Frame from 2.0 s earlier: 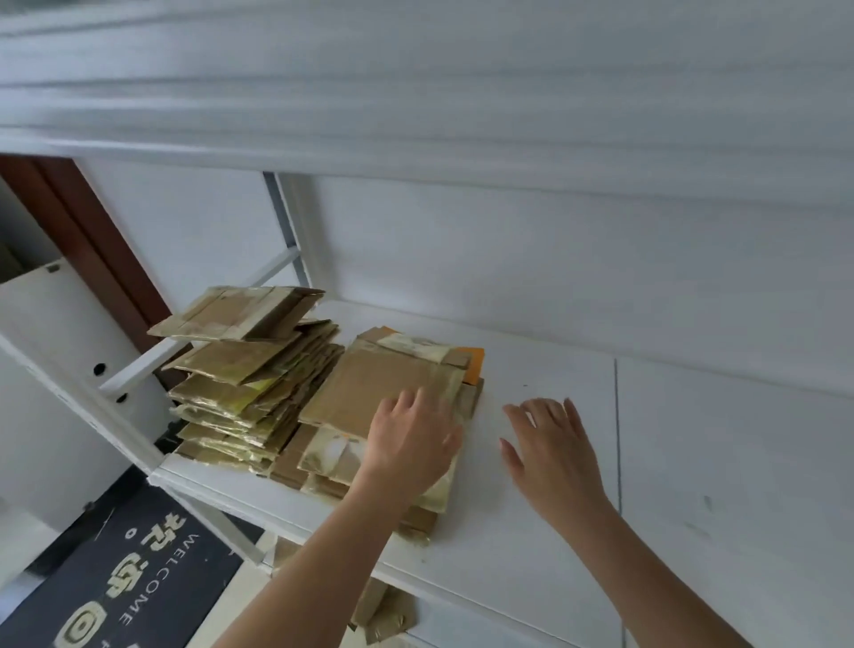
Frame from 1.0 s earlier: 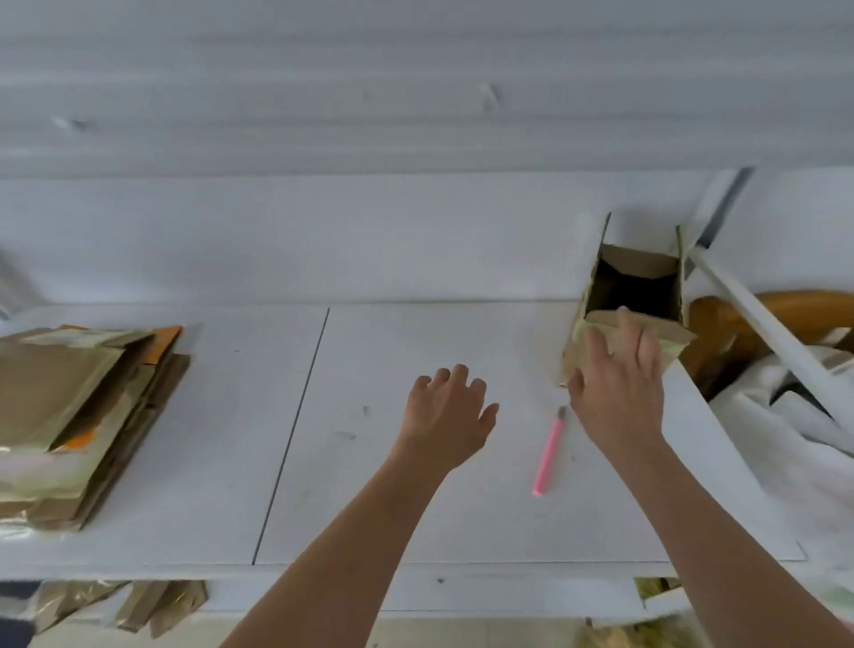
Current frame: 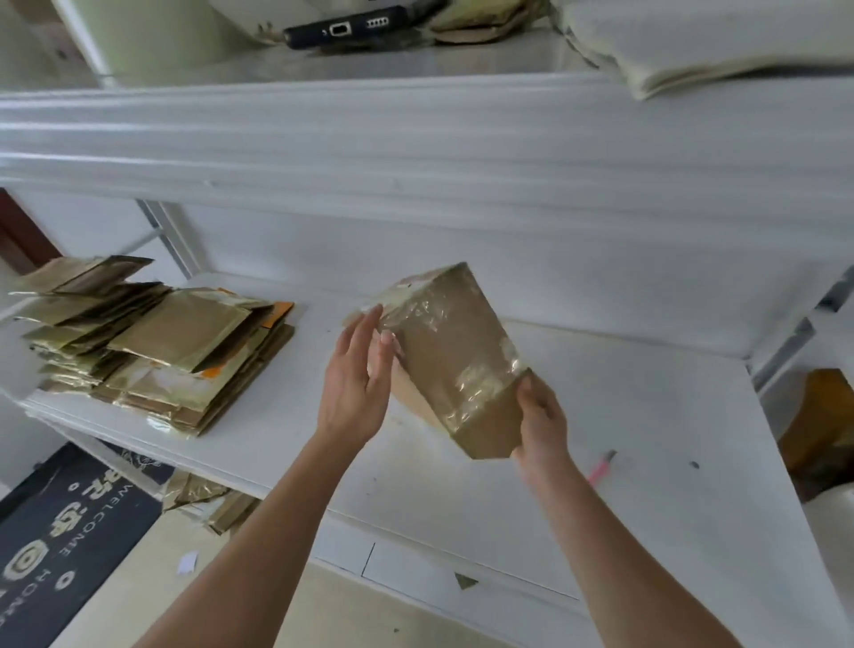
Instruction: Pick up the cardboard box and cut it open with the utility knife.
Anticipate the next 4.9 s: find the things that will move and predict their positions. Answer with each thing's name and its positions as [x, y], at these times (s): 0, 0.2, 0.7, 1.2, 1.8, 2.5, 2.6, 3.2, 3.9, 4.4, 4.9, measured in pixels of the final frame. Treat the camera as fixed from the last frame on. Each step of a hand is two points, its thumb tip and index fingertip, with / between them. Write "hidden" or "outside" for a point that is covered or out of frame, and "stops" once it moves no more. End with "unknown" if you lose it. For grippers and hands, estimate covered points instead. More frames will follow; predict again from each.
small taped cardboard box with white labels: [451, 358] [431, 414] [436, 424] [415, 425] [408, 417] [411, 420] [415, 421] [423, 425] [433, 390] [429, 417] [428, 414]
pink utility knife: [599, 470] [599, 470] [586, 502] [472, 355] [444, 347] [446, 366] [454, 379] [566, 467] [554, 400] [560, 433] [554, 418]
left hand: [387, 330]/[378, 303] [460, 396]/[453, 357] [469, 448]/[487, 416] [417, 433]/[452, 416] [400, 401]/[388, 373] [397, 402]/[387, 375] [397, 401]/[387, 375] [395, 398]/[388, 371] [477, 419]/[451, 361] [466, 450]/[453, 390] [470, 439]/[453, 389]
right hand: [516, 379]/[514, 374] [500, 446]/[500, 439] [587, 503]/[580, 494] [451, 349]/[439, 337] [410, 338]/[408, 340] [410, 365]/[414, 376] [420, 379]/[422, 391] [528, 435]/[524, 436] [532, 370]/[532, 369] [535, 401]/[533, 400] [531, 388]/[529, 393]

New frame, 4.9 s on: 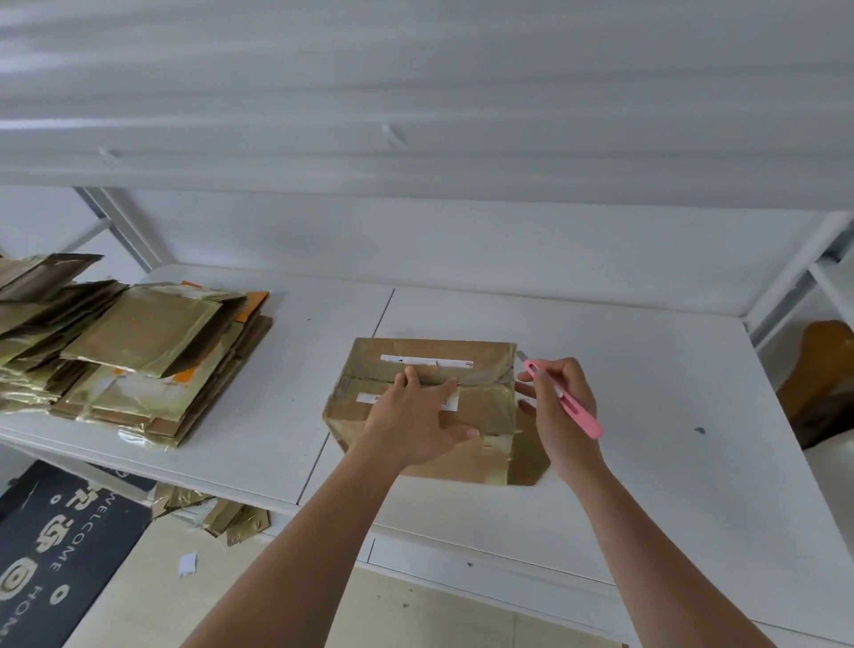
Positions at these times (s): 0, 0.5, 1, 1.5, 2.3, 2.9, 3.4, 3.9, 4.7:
small taped cardboard box with white labels: [430, 408] [428, 407] [429, 409] [428, 411] [430, 411] [428, 411] [457, 434] [448, 443] [477, 497]
pink utility knife: [562, 397] [561, 399] [566, 424] [565, 423] [560, 419] [556, 456] [567, 388] [548, 418] [597, 426]
left hand: [476, 428]/[452, 375] [476, 427]/[452, 373] [477, 427]/[453, 372] [478, 429]/[452, 374] [476, 426]/[453, 372] [477, 429]/[453, 374] [396, 438]/[455, 411] [466, 419]/[429, 389] [507, 476]/[484, 377]
right hand: [537, 369]/[535, 374] [534, 370]/[531, 377] [527, 395]/[528, 412] [538, 392]/[535, 397] [531, 390]/[534, 405] [526, 425]/[532, 441] [544, 361]/[547, 362] [525, 388]/[526, 389] [574, 396]/[573, 394]

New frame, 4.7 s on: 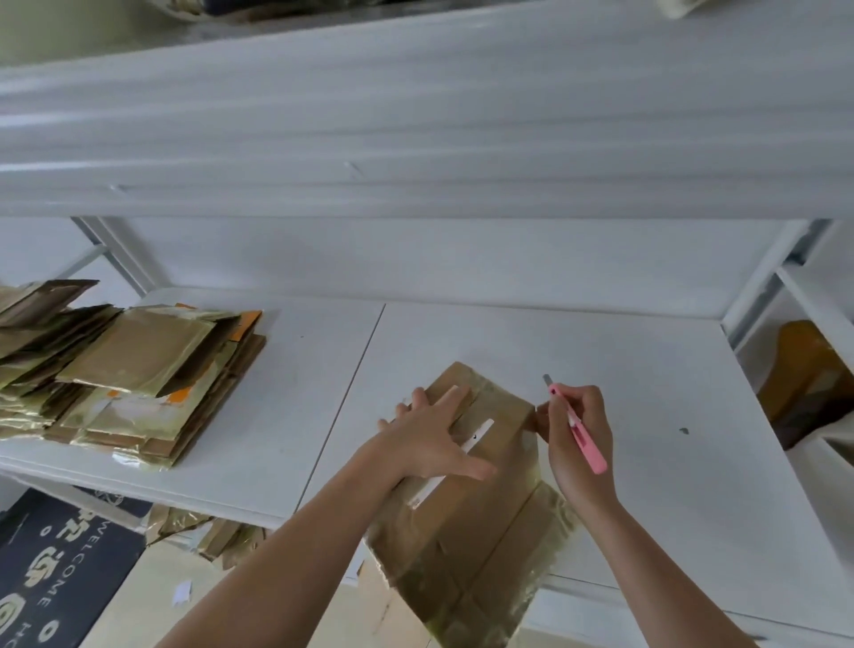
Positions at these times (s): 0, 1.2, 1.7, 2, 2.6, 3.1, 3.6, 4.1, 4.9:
small taped cardboard box with white labels: [467, 501] [416, 457] [415, 459] [413, 460] [419, 453] [399, 463] [406, 444] [412, 444] [418, 446]
pink utility knife: [576, 426] [535, 389] [552, 402] [565, 424] [604, 483] [594, 466] stops
left hand: [494, 479]/[471, 385] [479, 446]/[463, 377] [481, 448]/[463, 381] [480, 448]/[463, 381] [441, 401]/[415, 360] [423, 396]/[379, 377] [373, 413]/[356, 409] [382, 419]/[357, 409] [381, 418]/[359, 403]
right hand: [557, 399]/[556, 398] [507, 371]/[507, 378] [515, 389]/[523, 401] [523, 410]/[532, 422] [605, 465]/[586, 461] [465, 452]/[464, 428] [419, 403]/[427, 359] [399, 419]/[440, 364] [409, 414]/[442, 387]

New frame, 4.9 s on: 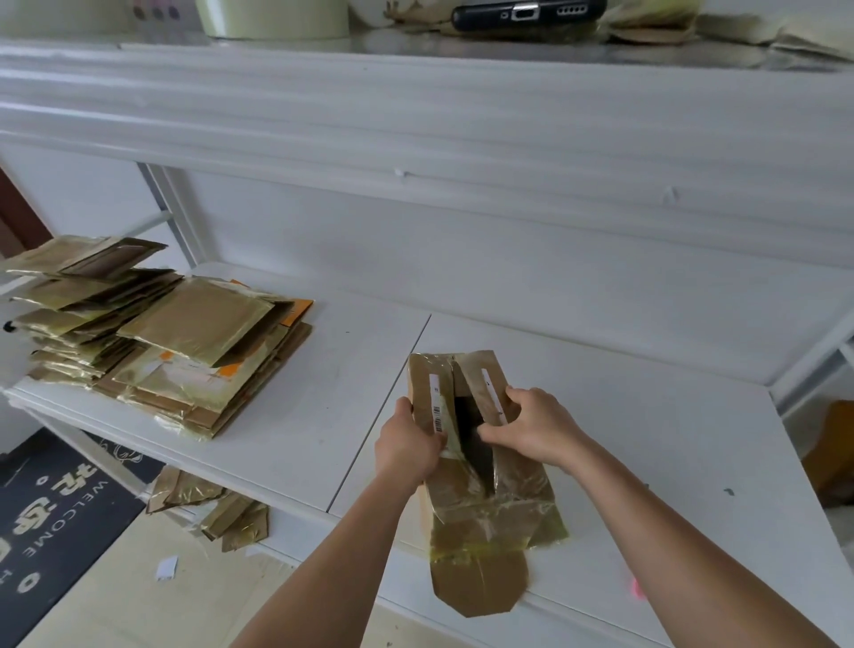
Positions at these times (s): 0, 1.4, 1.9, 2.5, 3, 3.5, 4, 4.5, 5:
small taped cardboard box with white labels: [474, 461] [504, 461] [499, 466] [499, 464] [498, 462] [497, 464] [498, 464] [499, 462] [469, 465]
pink utility knife: [638, 583] [686, 475] [711, 475] [707, 500] [685, 487] [687, 504] [724, 510] [683, 444] [630, 488]
left hand: [439, 427]/[418, 408] [485, 423]/[503, 397] [523, 428]/[512, 395] [522, 425]/[510, 401] [524, 423]/[507, 402] [519, 423]/[505, 402] [520, 423]/[508, 401] [516, 430]/[486, 392] [492, 406]/[440, 393]
right hand: [474, 428]/[502, 406] [680, 498]/[653, 459] [656, 443]/[648, 444] [643, 454]/[645, 467] [628, 444]/[629, 460] [626, 455]/[635, 477] [639, 465]/[653, 485] [622, 406]/[628, 418] [574, 446]/[582, 462]

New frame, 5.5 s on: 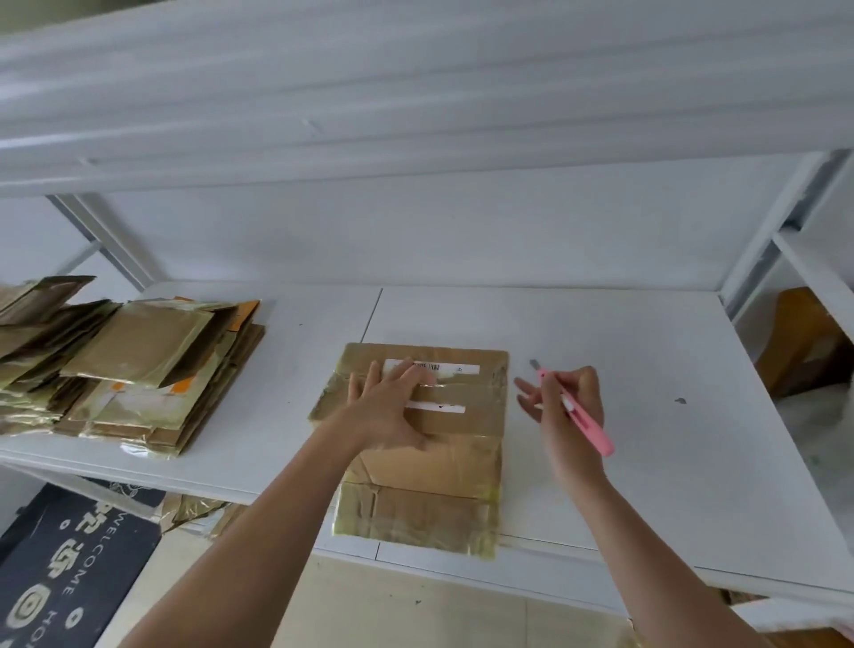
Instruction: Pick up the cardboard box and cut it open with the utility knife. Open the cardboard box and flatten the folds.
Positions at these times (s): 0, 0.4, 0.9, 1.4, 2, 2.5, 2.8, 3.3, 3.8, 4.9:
small taped cardboard box with white labels: [420, 438] [419, 430] [420, 436] [419, 440] [418, 440] [419, 439] [421, 440] [413, 435] [404, 409] [350, 415]
pink utility knife: [574, 409] [570, 415] [573, 431] [591, 457] [585, 440] [560, 440] [580, 445] [606, 435] [579, 470] [501, 456]
left hand: [428, 441]/[435, 380] [474, 435]/[437, 378] [471, 443]/[431, 390] [472, 446]/[434, 392] [473, 445]/[433, 390] [473, 445]/[432, 393] [473, 445]/[433, 389] [417, 437]/[445, 388] [399, 395]/[394, 371] [344, 405]/[312, 369]
right hand: [549, 373]/[553, 386] [533, 386]/[539, 398] [532, 400]/[539, 414] [530, 428]/[545, 446] [533, 405]/[547, 419] [520, 401]/[536, 416] [528, 425]/[544, 439] [569, 401]/[567, 419] [598, 442]/[583, 415] [365, 405]/[386, 384]

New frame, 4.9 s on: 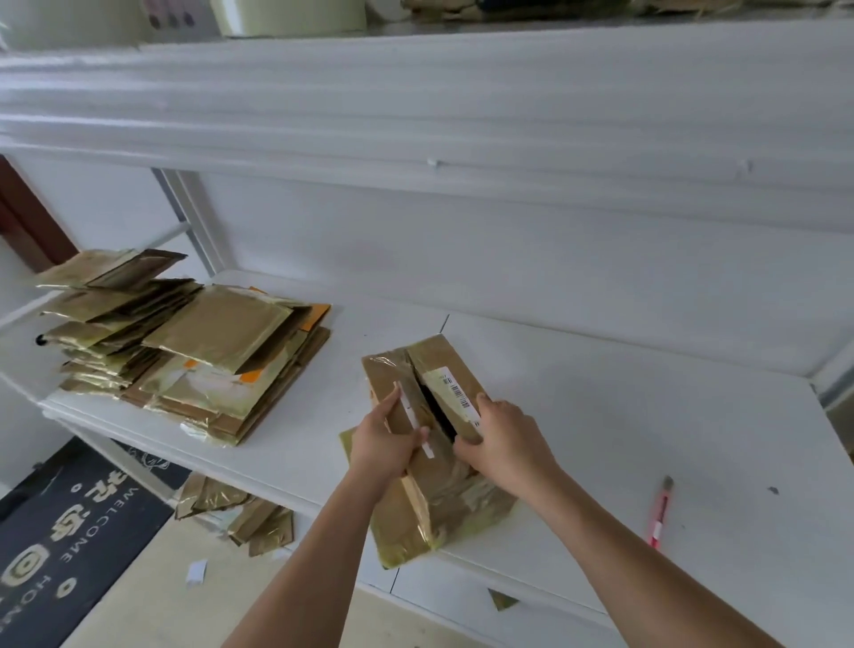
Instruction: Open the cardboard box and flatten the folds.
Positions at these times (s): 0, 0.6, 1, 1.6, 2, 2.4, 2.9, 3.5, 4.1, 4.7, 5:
small taped cardboard box with white labels: [434, 441] [458, 432] [457, 442] [457, 435] [465, 345] [446, 382] [433, 403] [406, 429] [397, 467] [399, 469] [398, 475]
left hand: [429, 429]/[397, 385] [425, 427]/[399, 384] [440, 419]/[399, 374] [405, 415]/[398, 375] [426, 422]/[401, 370] [427, 458]/[346, 432] [398, 381]/[347, 337] [298, 389]/[312, 386] [300, 467]/[303, 502] [365, 512]/[349, 461] [369, 510]/[348, 474]
right hand: [455, 433]/[475, 415] [535, 397]/[527, 412] [506, 441]/[509, 413] [534, 438]/[530, 414] [543, 378]/[575, 362] [514, 389]/[542, 355] [505, 417]/[525, 365] [447, 439]/[501, 363] [486, 538]/[440, 479] [422, 477]/[434, 436] [424, 459]/[438, 440]

